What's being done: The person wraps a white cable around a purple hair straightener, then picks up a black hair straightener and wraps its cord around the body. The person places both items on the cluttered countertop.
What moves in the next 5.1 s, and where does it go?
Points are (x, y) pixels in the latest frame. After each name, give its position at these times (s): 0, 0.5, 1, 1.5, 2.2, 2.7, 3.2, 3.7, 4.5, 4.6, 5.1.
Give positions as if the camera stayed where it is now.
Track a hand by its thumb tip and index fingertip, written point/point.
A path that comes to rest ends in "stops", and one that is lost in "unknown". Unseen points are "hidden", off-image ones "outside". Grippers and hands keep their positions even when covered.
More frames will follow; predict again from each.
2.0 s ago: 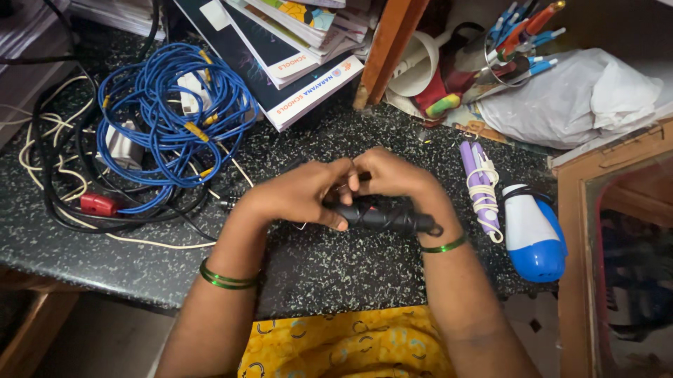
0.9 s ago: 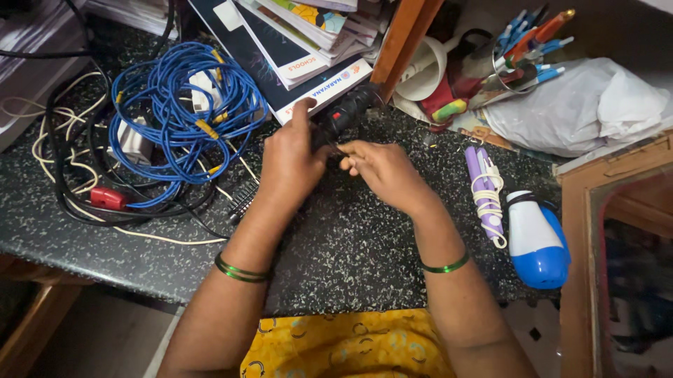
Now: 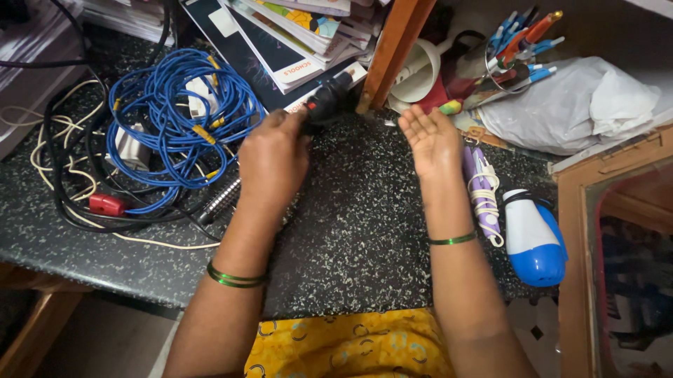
black hair curling brush with cord: (279, 145) (294, 136) (275, 118) (330, 171) (342, 215) (314, 183) (282, 128) (337, 203) (346, 221) (345, 222) (338, 201)
left hand: (305, 138)/(304, 112) (318, 139)/(315, 110) (297, 119)/(277, 90) (333, 182)/(340, 146) (349, 233)/(360, 176) (334, 194)/(332, 164) (296, 133)/(271, 120) (341, 221)/(345, 191) (349, 238)/(375, 202) (347, 237)/(374, 203) (341, 221)/(357, 184)
right hand: (435, 105)/(425, 104) (360, 122)/(375, 89) (344, 148)/(342, 161) (349, 167)/(335, 168) (373, 172)/(374, 170) (356, 181)/(351, 175) (351, 181)/(345, 187) (358, 180)/(361, 177) (362, 171)/(375, 173) (361, 173)/(366, 170) (373, 178)/(366, 171)

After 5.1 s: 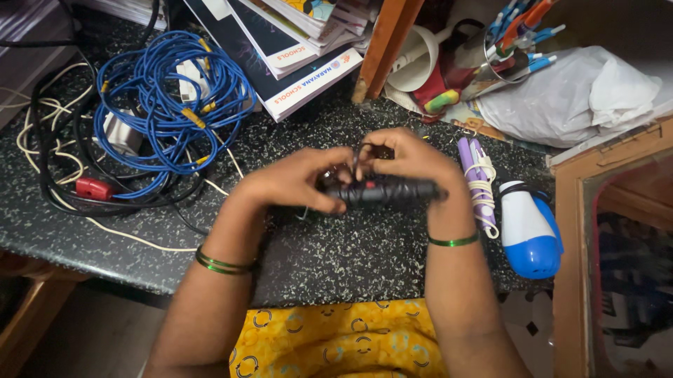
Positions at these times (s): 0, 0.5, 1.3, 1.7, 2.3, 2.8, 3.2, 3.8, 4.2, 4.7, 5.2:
black hair curling brush with cord: (336, 192) (310, 142) (309, 167) (308, 167) (297, 145) (319, 142) (327, 138) (322, 139) (323, 149) stops
left hand: (339, 212)/(356, 176) (320, 154)/(317, 121) (322, 178)/(318, 146) (317, 179)/(317, 135) (310, 151)/(296, 136) (310, 130)/(306, 118) (320, 128)/(318, 90) (324, 129)/(325, 97) (330, 139)/(344, 112) (331, 142)/(325, 123) (318, 142)/(318, 124)
right hand: (372, 170)/(365, 163) (370, 130)/(372, 122) (375, 145)/(368, 138) (359, 181)/(340, 166) (349, 186)/(335, 177) (331, 171)/(335, 121) (332, 156)/(339, 123) (338, 137)/(346, 134) (341, 146)/(346, 141) (341, 145)/(343, 140) (330, 164)/(329, 136)

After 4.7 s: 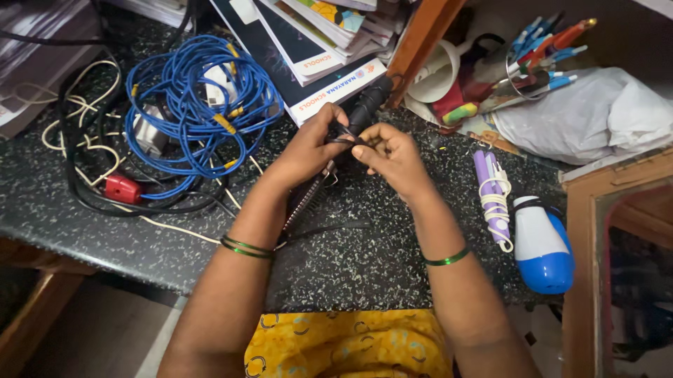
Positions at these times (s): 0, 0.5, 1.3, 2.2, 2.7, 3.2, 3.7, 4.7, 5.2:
black hair curling brush with cord: (336, 149) (335, 150) (336, 157) (336, 148) (330, 144) (334, 149) (328, 132) (386, 132) (484, 126)
left hand: (346, 145)/(341, 126) (332, 145)/(333, 127) (342, 159)/(341, 134) (347, 153)/(335, 129) (345, 142)/(326, 118) (350, 161)/(345, 133) (337, 145)/(327, 112) (360, 172)/(355, 116) (348, 177)/(349, 142)
right hand: (356, 150)/(358, 144) (345, 168)/(345, 140) (348, 166)/(365, 161) (351, 155)/(366, 150) (369, 130)/(363, 135) (362, 137)/(361, 135) (389, 126)/(389, 124) (432, 106)/(424, 107) (531, 113)/(539, 109)

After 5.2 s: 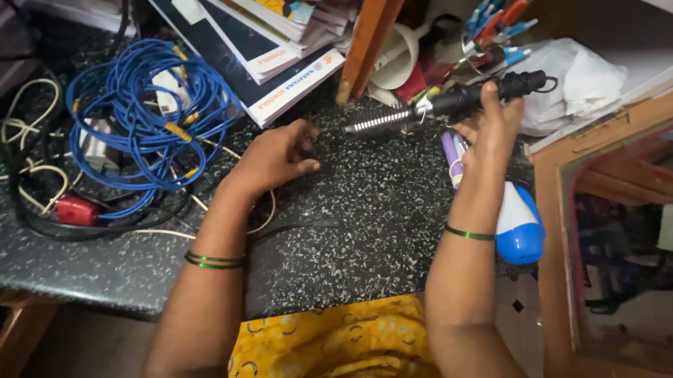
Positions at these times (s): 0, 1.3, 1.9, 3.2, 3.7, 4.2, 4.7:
black hair curling brush with cord: (447, 105) (478, 134) stops
thin black USB cable: (284, 226) (284, 226) (284, 226) (284, 226) (284, 226) (282, 216) (280, 207)
white plastic bag: (563, 86) (563, 86) (563, 86) (542, 90) (530, 86) (500, 84) (500, 84)
left hand: (316, 170)/(313, 135) (312, 173)/(311, 147) (311, 175)/(311, 149) (306, 172)/(306, 148) (303, 167)/(303, 145) (282, 166)/(280, 159) (163, 215)/(135, 198)
right hand: (487, 87)/(496, 82) (404, 129)/(402, 118) (415, 130)/(412, 120) (584, 69)/(571, 65) (557, 82)/(569, 72) (550, 179)/(558, 178) (349, 209)/(352, 202)

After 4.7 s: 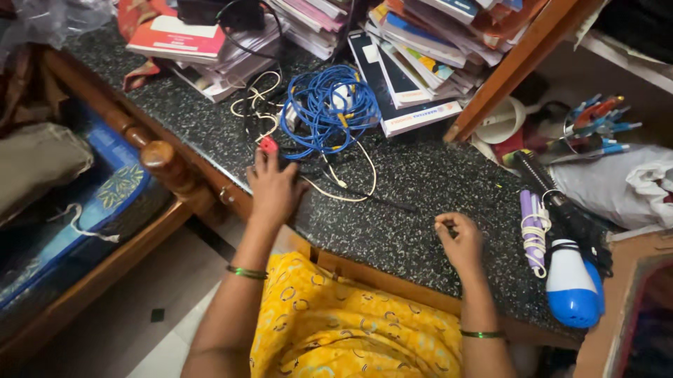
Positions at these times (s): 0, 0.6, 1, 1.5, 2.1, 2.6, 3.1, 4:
thin black USB cable: (389, 204) (332, 198) (422, 177) (637, 207) (551, 143) (453, 147) (479, 118) (473, 116)
left hand: (307, 186)/(294, 169) (310, 214)/(301, 203) (283, 202)/(265, 179) (288, 174)/(275, 168) (478, 184)/(483, 175) (450, 149)/(452, 155) (418, 122)/(418, 127) (446, 149)/(445, 161)
right hand: (438, 223)/(441, 219) (356, 201)/(352, 198) (498, 189)/(486, 190) outside (550, 156)/(554, 117) (460, 159)/(448, 156) (532, 152)/(515, 135) (501, 154)/(536, 137)

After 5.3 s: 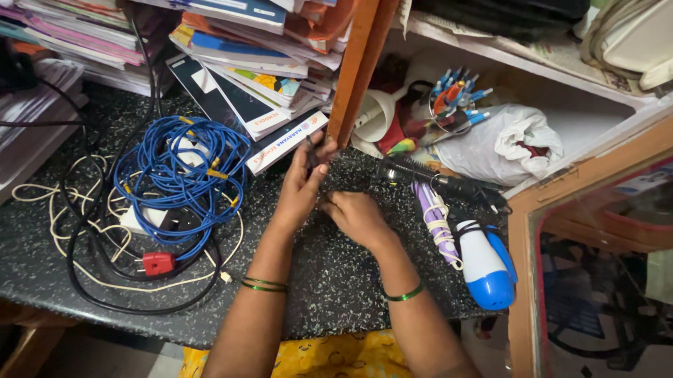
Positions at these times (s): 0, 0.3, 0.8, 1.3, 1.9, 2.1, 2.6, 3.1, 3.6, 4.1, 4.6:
thin black USB cable: (316, 178) (312, 153) (281, 178) (314, 184) (348, 187) (329, 173) (300, 162) (340, 181) (360, 201) (341, 179) (346, 173)
left hand: (325, 166)/(317, 134) (285, 173)/(288, 161) (272, 145)/(273, 140) (308, 156)/(310, 151) (343, 188)/(346, 207) (317, 175)/(330, 180) (308, 154)/(314, 144) (337, 182)/(330, 179) (355, 203)/(351, 220) (328, 174)/(332, 194) (333, 178)/(337, 193)
right hand: (324, 207)/(331, 206) (379, 167)/(381, 165) (318, 218)/(323, 214) (346, 196)/(344, 192) (364, 173)/(360, 173) (364, 170)/(358, 176) (315, 220)/(315, 221) (353, 191)/(348, 181) (364, 173)/(361, 179) (352, 183)/(348, 172) (360, 167)/(356, 168)

